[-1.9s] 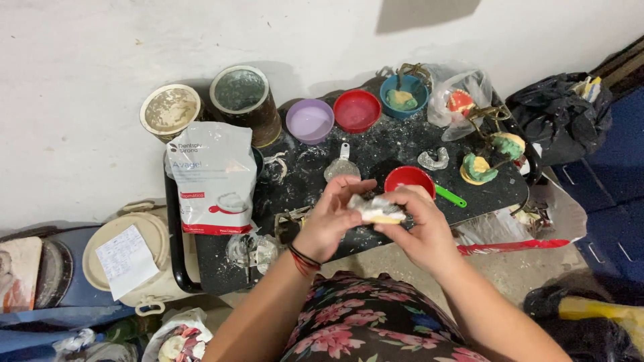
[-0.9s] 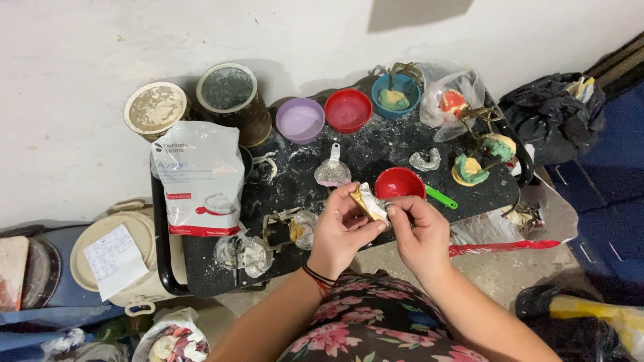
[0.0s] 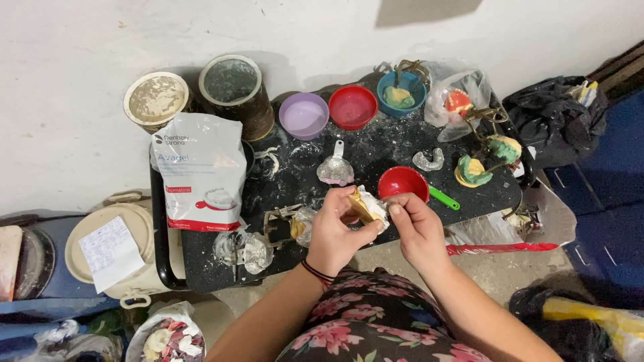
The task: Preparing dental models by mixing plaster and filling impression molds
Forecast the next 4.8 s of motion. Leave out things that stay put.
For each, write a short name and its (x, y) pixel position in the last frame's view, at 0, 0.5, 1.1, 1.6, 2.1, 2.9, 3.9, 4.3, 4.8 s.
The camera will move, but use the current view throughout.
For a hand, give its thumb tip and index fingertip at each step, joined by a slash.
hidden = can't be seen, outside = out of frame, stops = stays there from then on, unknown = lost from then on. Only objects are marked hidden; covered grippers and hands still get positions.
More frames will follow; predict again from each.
yellow dental model: (363, 207) (366, 210) (382, 222) (364, 219) (370, 219) (338, 221) (401, 203) (476, 118) (476, 90)
tray with cream-white horseshoe impression: (374, 205) (377, 203) (397, 208) (436, 204) (446, 202) (410, 135) (398, 133) stops
left hand: (382, 226)/(355, 191) (384, 229)/(358, 181) (393, 244)/(373, 203) (372, 246)/(350, 200) (372, 246)/(356, 202) (348, 247)/(325, 212) (401, 231)/(386, 193) (406, 220)/(383, 175) (365, 235)/(353, 215)
right hand: (393, 205)/(383, 208) (391, 209)/(383, 195) (415, 201)/(399, 191) (462, 192)/(446, 182) (472, 198)/(457, 187) (423, 138)/(426, 130) (413, 191)/(396, 184) (480, 116)/(473, 114) (483, 78)/(476, 80)

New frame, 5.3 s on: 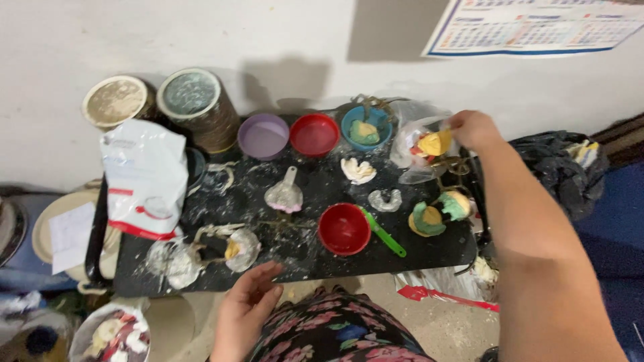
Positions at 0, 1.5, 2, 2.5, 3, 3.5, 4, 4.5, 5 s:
tray with round white impression: (182, 265) (182, 265) (182, 265) (182, 265) (182, 265) (182, 265) (180, 268) (142, 270) (212, 250)
blue and yellow dental model on silver articulator: (164, 261) hidden hidden hidden hidden (161, 258) (160, 254) (159, 273) (236, 257)
blue and yellow dental model on brass articulator: (229, 249) (229, 249) (226, 249) (228, 249) (235, 240) (229, 236) stops
left hand: (277, 288)/(275, 265) (197, 284)/(192, 223) (218, 264)/(227, 229) (216, 259)/(223, 238) (223, 248)/(226, 234) (151, 270)/(151, 254) (176, 300)/(170, 254) (146, 298)/(146, 245) (194, 267)/(231, 227)
right hand: (452, 132)/(449, 126) (271, 261)/(280, 243) (240, 281)/(241, 254) (241, 287)/(235, 251) (261, 282)/(253, 248) (273, 268)/(278, 268) (204, 281)/(199, 265) (175, 298)/(184, 260) (225, 282)/(246, 259)

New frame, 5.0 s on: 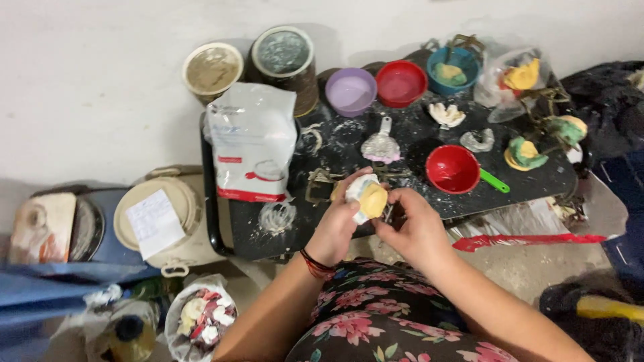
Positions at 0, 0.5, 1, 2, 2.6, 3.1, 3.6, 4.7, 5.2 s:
tray with round white impression: (358, 195) (406, 190) (411, 197) (415, 218) (415, 217) (417, 203) (417, 215) (465, 162) (462, 177)
blue and yellow dental model on silver articulator: (374, 201) (420, 199) (426, 202) (434, 216) (433, 215) (449, 214) (542, 192) (571, 240) (564, 233)
left hand: (360, 206)/(369, 172) (421, 228)/(420, 164) (429, 227)/(432, 169) (421, 235)/(434, 188) (419, 229)/(437, 185) (408, 225)/(427, 173) (417, 257)/(430, 183) (455, 198)/(488, 131) (460, 217)/(476, 142)
right hand: (372, 223)/(389, 200) (423, 224)/(436, 203) (429, 228)/(433, 204) (440, 236)/(437, 212) (439, 233)/(437, 211) (445, 221)/(449, 202) (513, 196)/(497, 170) (539, 236)/(534, 214) (537, 234)/(518, 212)

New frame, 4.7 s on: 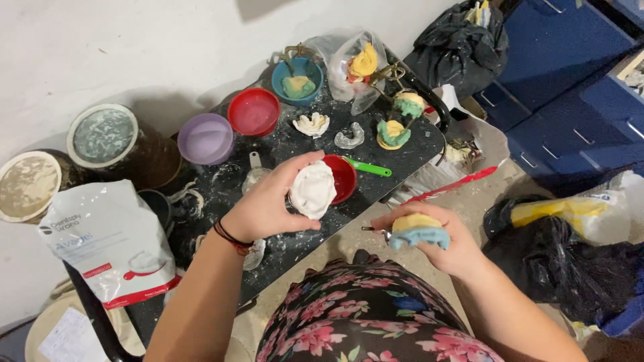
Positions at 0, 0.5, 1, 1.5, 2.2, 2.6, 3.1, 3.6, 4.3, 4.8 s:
tray with round white impression: (313, 189) (305, 215) (292, 255) (260, 182) (296, 151) (294, 149) (285, 150) stops
blue and yellow dental model on silver articulator: (419, 232) (405, 234) (379, 254) (393, 219) (425, 243) (417, 226) (396, 190) (261, 242) (149, 325) (149, 316)
left hand: (315, 230)/(320, 152) (313, 259)/(301, 178) (291, 312)/(292, 218) (279, 216)/(251, 159) (298, 168)/(284, 143) (293, 156)/(282, 142) (264, 173)/(258, 163) (273, 292)/(231, 231) (162, 332)/(135, 318) (163, 324)/(133, 313)
right hand: (394, 238)/(384, 218) (382, 246)/(369, 222) (353, 264)/(345, 243) (368, 237)/(368, 219) (403, 257)/(390, 228) (391, 240)/(385, 211) (374, 208)/(380, 189) (286, 247)/(272, 224) (228, 299)/(227, 289) (197, 249)/(214, 258)

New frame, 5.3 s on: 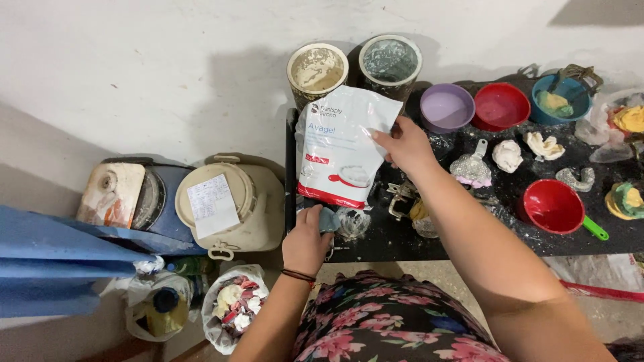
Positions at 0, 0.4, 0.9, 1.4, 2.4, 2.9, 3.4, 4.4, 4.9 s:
tray with pale pink impression: (425, 223) (425, 223) (425, 223) (425, 223) (436, 223) (435, 228) (438, 232) (499, 228) (643, 198)
blue and yellow dental model on brass articulator: (416, 209) (416, 209) (416, 209) (413, 211) (429, 208) (421, 215) (427, 239) (492, 237) (463, 225)
left hand: (329, 234)/(319, 207) (325, 227)/(315, 198) (375, 234)/(383, 231) (406, 218)/(420, 184) (431, 215)/(444, 192) (414, 201)/(424, 174) (421, 185)/(421, 186) (481, 199)/(468, 198) (460, 202)/(437, 183)
right hand: (370, 132)/(392, 123) (459, 174)/(456, 166) (474, 252)/(458, 228) (480, 270)/(476, 257) (456, 247)/(439, 222) (443, 248)/(438, 228) (468, 230)/(446, 223) (534, 223)/(516, 215) outside/(636, 187)

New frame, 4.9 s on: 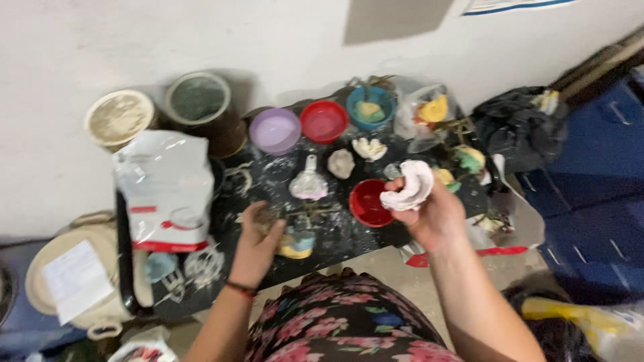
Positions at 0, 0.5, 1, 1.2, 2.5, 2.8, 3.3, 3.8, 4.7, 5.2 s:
tray with pale pink impression: (411, 186) (421, 205) (378, 205) (345, 232) (354, 219) (356, 220) (362, 224) (354, 218) (295, 223) (350, 157)
blue and yellow dental model on brass articulator: (295, 242) (267, 252) (261, 249) (261, 249) (261, 249) (261, 249) (261, 249) (261, 249) (261, 249) hidden
red mixing bowl: (371, 203) (371, 203) (371, 203) (371, 203) (371, 203) (371, 203) (371, 203) (371, 203) (371, 203) (361, 214)
left hand: (281, 223)/(265, 207) (258, 241)/(246, 213) (280, 233)/(269, 211) (352, 250)/(340, 195) (375, 222)/(355, 195) (371, 221)/(356, 196) (380, 227)/(363, 202) (368, 224)/(360, 194) (304, 215)/(294, 204) (358, 161)/(348, 138)
right hand: (428, 169)/(398, 180) (445, 179)/(422, 182) (389, 176)/(380, 187) (335, 197)/(333, 204) (381, 217)/(380, 211) (386, 214)/(384, 214) (385, 226)/(384, 224) (494, 221)/(491, 223) (538, 208)/(536, 213) (378, 215)/(371, 210)

